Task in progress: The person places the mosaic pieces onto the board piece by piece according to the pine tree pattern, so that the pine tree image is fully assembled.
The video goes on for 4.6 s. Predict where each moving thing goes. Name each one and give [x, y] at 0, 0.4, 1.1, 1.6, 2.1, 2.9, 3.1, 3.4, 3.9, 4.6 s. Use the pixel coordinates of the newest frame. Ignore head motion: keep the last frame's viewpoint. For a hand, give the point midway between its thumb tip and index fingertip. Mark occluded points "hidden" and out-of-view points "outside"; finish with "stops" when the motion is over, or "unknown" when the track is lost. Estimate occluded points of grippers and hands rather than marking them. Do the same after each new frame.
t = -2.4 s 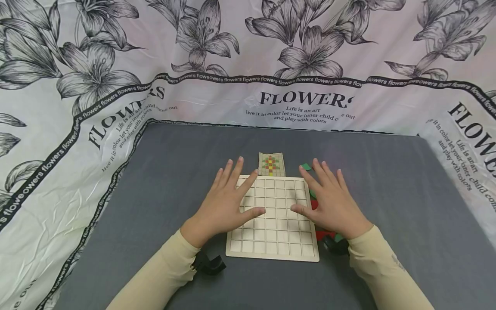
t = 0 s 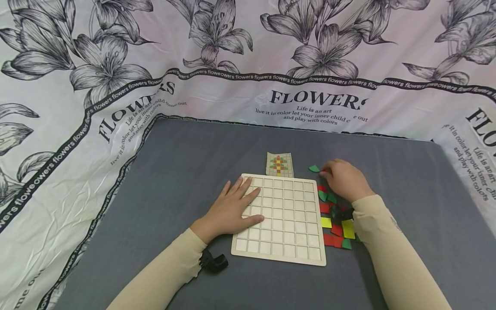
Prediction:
red triangle mosaic piece: [323, 171] [310, 172] [286, 177] [278, 182] stops
right hand: [325, 174] [312, 175] [286, 181] [278, 185] [279, 188] [284, 194] [287, 191] [297, 187] [315, 184] [325, 186]

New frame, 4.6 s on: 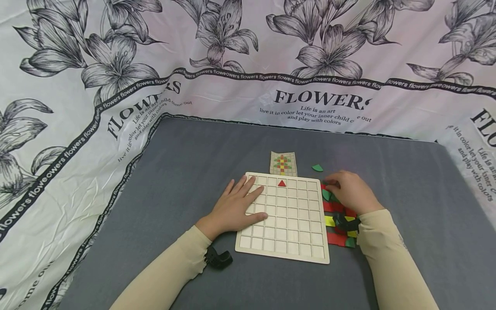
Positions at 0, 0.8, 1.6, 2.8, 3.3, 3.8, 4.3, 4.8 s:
red square mosaic piece: [325, 187] [325, 187] [319, 184] [285, 189] [282, 191] stops
right hand: [328, 185] [328, 190] [324, 186] [290, 188] [286, 191] [286, 190] [287, 191] [294, 187]

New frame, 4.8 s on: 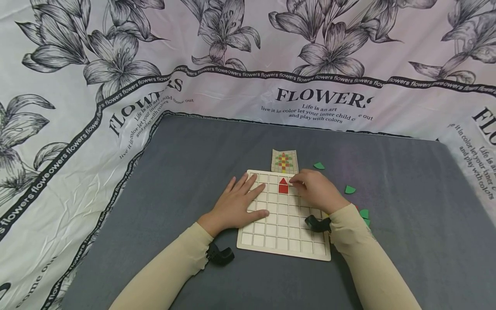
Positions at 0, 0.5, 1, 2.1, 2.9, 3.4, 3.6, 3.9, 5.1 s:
green quarter-circle mosaic piece: hidden hidden [335, 196] [336, 195] [331, 191] [314, 187] [307, 186] [298, 189] [293, 190]
right hand: [295, 185] [310, 184] [329, 184] [336, 195] [332, 190] [316, 185] [309, 185] [301, 186] [294, 189]

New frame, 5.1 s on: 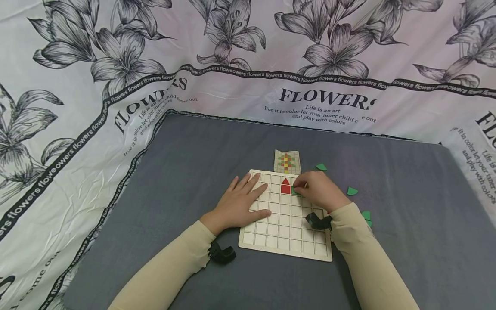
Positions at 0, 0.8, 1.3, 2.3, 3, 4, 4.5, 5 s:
green quarter-circle mosaic piece: [330, 199] [330, 199] [330, 199] [330, 195] [321, 188] [288, 186] [276, 186] [274, 188]
right hand: [297, 189] [315, 184] [326, 191] [330, 197] [322, 187] [292, 185] [280, 184] [278, 186]

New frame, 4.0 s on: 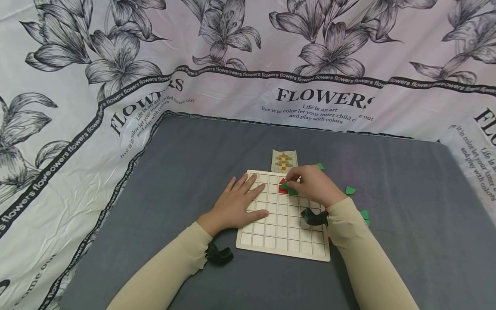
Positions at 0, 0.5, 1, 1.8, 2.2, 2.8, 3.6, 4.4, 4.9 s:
green quarter-circle mosaic piece: [285, 186] [274, 186] stops
right hand: [289, 184] [278, 184] [275, 186] [277, 185] [277, 185] [276, 187] [294, 179] [321, 184] [329, 199]

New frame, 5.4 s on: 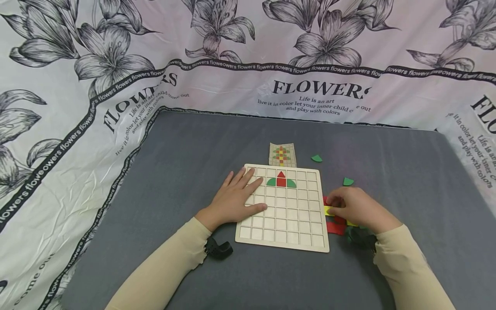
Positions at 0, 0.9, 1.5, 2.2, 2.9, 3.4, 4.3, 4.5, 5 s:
yellow square mosaic piece: [329, 211] [329, 212] [328, 199] [294, 190] [280, 191] stops
right hand: [329, 209] [331, 212] [329, 200] [298, 188] [282, 189] [282, 189] [284, 191] [285, 191] [297, 185]

